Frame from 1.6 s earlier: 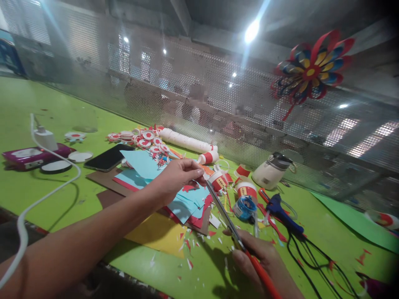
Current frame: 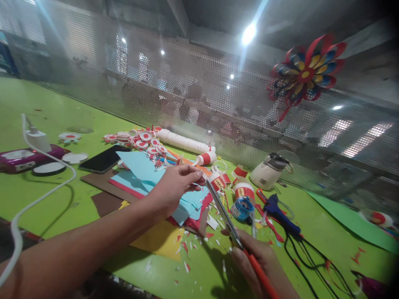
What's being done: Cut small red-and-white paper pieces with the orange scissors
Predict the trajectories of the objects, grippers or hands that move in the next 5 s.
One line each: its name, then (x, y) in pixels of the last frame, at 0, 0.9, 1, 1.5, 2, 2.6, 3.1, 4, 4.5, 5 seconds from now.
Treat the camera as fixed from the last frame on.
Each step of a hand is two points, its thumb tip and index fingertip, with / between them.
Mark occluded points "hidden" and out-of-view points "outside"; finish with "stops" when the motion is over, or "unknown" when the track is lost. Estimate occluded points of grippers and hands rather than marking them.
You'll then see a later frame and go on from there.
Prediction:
right hand: (231, 247)/(221, 235) (232, 247)/(223, 240) (233, 248)/(223, 242) (232, 249)/(223, 239) (232, 251)/(224, 244) (231, 250)/(227, 251) (231, 249)/(224, 245) (234, 254)/(223, 242) (234, 255)/(223, 242) (235, 255)/(225, 246)

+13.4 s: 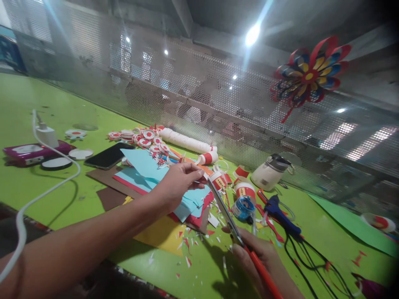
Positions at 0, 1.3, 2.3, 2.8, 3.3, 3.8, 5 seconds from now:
orange-handled scissors: (240, 239) (242, 241) (244, 244) (238, 258) (243, 240) stops
small red-and-white paper piece: (206, 176) (205, 180) (204, 183) (197, 177) (204, 178) (206, 177) (205, 182)
right hand: (232, 245)/(224, 237) (240, 249)/(226, 243) (239, 249)/(226, 248) (237, 270)/(223, 255) (238, 247)/(227, 241) (239, 249)/(227, 238) (242, 250)/(227, 243)

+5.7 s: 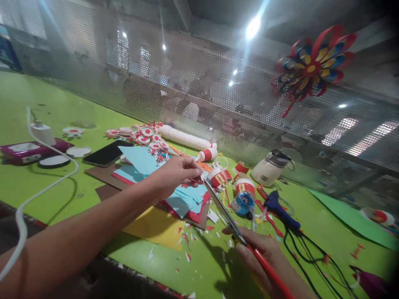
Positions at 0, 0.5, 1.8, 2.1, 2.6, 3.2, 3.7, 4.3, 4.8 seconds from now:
orange-handled scissors: (241, 238) (239, 236) (238, 236) (239, 237) (241, 228) (239, 235) stops
small red-and-white paper piece: (203, 177) (205, 173) (205, 172) (206, 172) (202, 169) (205, 171) (208, 175) stops
left hand: (206, 173)/(202, 175) (207, 169)/(203, 173) (206, 169)/(203, 172) (207, 169)/(204, 172) (204, 165)/(201, 169) (207, 167)/(204, 171) (210, 170)/(208, 175) stops
right hand: (235, 244)/(226, 241) (235, 243)/(224, 235) (234, 241)/(222, 236) (231, 245)/(223, 235) (237, 233)/(228, 229) (234, 243)/(226, 231) (236, 242)/(225, 229) (233, 241)/(225, 230) (233, 241)/(225, 232)

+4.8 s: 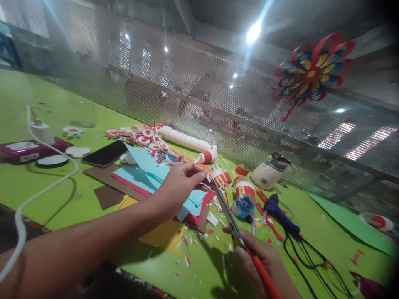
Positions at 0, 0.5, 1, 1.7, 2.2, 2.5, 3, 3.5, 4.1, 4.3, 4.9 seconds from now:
left hand: (211, 174)/(209, 179) (211, 173)/(209, 179) (209, 172)/(206, 177) (207, 169)/(202, 172) (207, 171)/(202, 175) stops
right hand: (234, 246)/(225, 236) (233, 247)/(225, 238) (236, 242)/(227, 237) (237, 250)/(225, 238) (237, 253)/(224, 240) (237, 253)/(222, 241) (238, 254)/(222, 242) (236, 254)/(224, 243) (236, 255)/(225, 244) stops

